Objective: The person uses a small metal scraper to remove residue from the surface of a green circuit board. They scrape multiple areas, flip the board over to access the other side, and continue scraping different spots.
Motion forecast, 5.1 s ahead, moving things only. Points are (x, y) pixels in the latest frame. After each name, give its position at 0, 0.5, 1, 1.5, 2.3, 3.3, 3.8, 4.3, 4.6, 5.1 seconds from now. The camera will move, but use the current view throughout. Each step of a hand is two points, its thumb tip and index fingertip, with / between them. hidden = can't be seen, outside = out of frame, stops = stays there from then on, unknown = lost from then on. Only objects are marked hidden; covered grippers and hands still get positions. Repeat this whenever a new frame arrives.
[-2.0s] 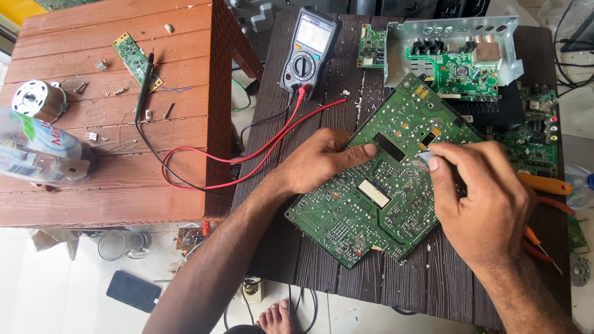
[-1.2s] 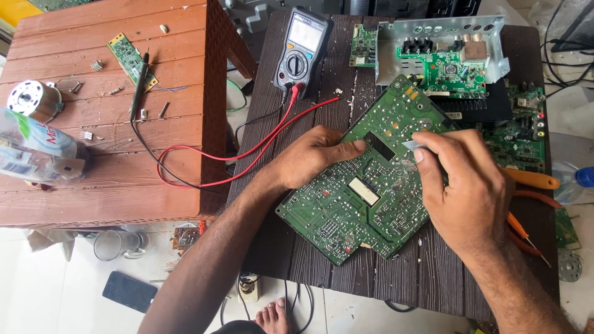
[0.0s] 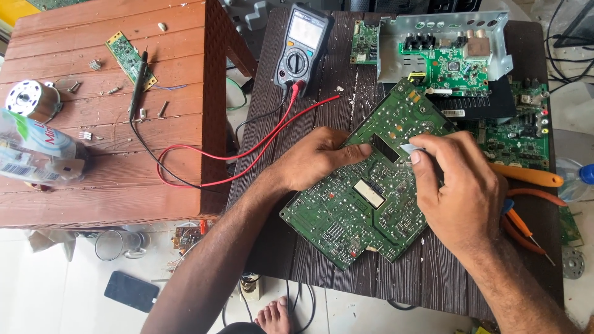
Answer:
large green circuit board: (379, 174) (378, 174) (378, 175) (377, 174) (379, 175) (378, 174) (379, 175) (380, 175) (380, 175) (365, 163)
metal scraper blade: (408, 148) (412, 146) (410, 148) (410, 148) (411, 143) (416, 145) (423, 138) (421, 137) (421, 137) (454, 145)
left hand: (372, 151)/(332, 161) (372, 151)/(330, 160) (372, 151)/(333, 163) (371, 151)/(331, 161) (372, 152)/(332, 161) (372, 150)/(334, 161) (372, 151)/(332, 161) (373, 151)/(333, 160) (372, 150)/(333, 161) (354, 135)/(334, 163)
right hand: (419, 151)/(416, 142) (423, 148)/(420, 139) (422, 150)/(418, 140) (420, 151)/(416, 141) (423, 146)/(418, 139) (426, 148)/(422, 140) (432, 140)/(425, 132) (432, 141)/(425, 131) (431, 142)/(424, 134) (426, 144)/(415, 140)

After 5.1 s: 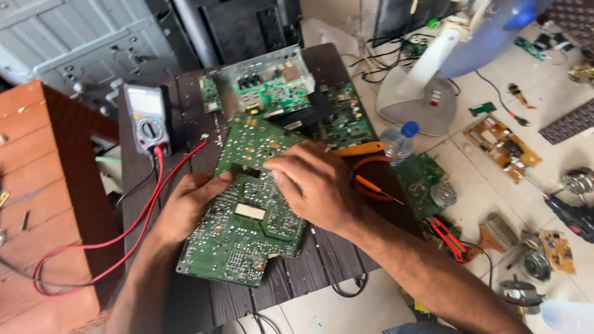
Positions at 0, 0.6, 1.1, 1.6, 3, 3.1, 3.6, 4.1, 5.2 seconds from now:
large green circuit board: (251, 197) (235, 190) (248, 186) (290, 222) (263, 210) (261, 207) (261, 215) (263, 213) (257, 212)
metal scraper blade: (296, 159) (313, 157) (332, 156) hidden (350, 157) (346, 157) (299, 161) (303, 164) (316, 157)
left hand: (231, 178)/(225, 207) (193, 179)/(205, 168) (204, 181)/(204, 193) (228, 229)/(216, 263) (233, 210)/(215, 236) (230, 210)/(220, 228) (250, 157)/(237, 138) (253, 150)/(244, 149) (247, 146)/(241, 146)
right hand: (276, 167)/(266, 167) (331, 161)/(325, 156) (346, 163)/(344, 154) (366, 165)/(364, 152) (354, 165)/(354, 149) (351, 165)/(350, 150) (308, 161)/(300, 156) (305, 158)/(303, 154) (317, 150)/(316, 148)

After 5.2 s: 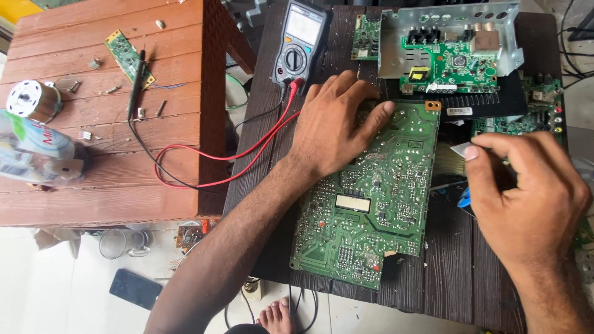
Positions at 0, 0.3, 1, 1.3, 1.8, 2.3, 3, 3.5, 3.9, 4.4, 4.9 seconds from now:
large green circuit board: (366, 189) (365, 196) (342, 243) (339, 243) (339, 240) (344, 231) stops
metal scraper blade: (461, 149) (458, 153) (456, 169) (455, 175) stops
blue spool of solder wire: (467, 198) (468, 194) (469, 186) (483, 196) (489, 220) (475, 230) (363, 244) (320, 259) (258, 234) (258, 240) (255, 252)
left hand: (390, 108)/(374, 103) (382, 90)/(359, 107) (418, 178)/(376, 171) (413, 178)/(376, 171) (408, 173)/(389, 165) (435, 284)/(454, 227) (339, 294)/(371, 277) (348, 290)/(339, 296) (291, 236)/(286, 248) (298, 237)/(294, 248) (302, 232)/(298, 243)
right hand: (477, 143)/(476, 140) (474, 152)/(471, 147) (442, 166)/(441, 162) (469, 206)/(489, 187) (478, 250)/(499, 211) (494, 262)/(466, 230) (503, 267)/(492, 254) (459, 266)/(460, 251) (449, 244)/(449, 236) (432, 246)/(432, 240) (419, 267)/(413, 223)

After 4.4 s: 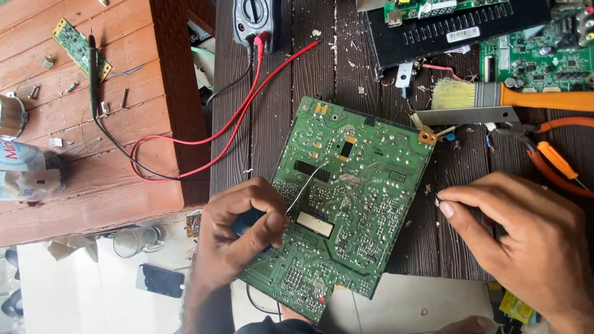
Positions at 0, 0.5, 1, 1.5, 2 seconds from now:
right hand: (444, 202)/(443, 196) (431, 227)/(420, 180) (434, 224)/(409, 206) (431, 227)/(409, 208) (430, 231)/(403, 214)

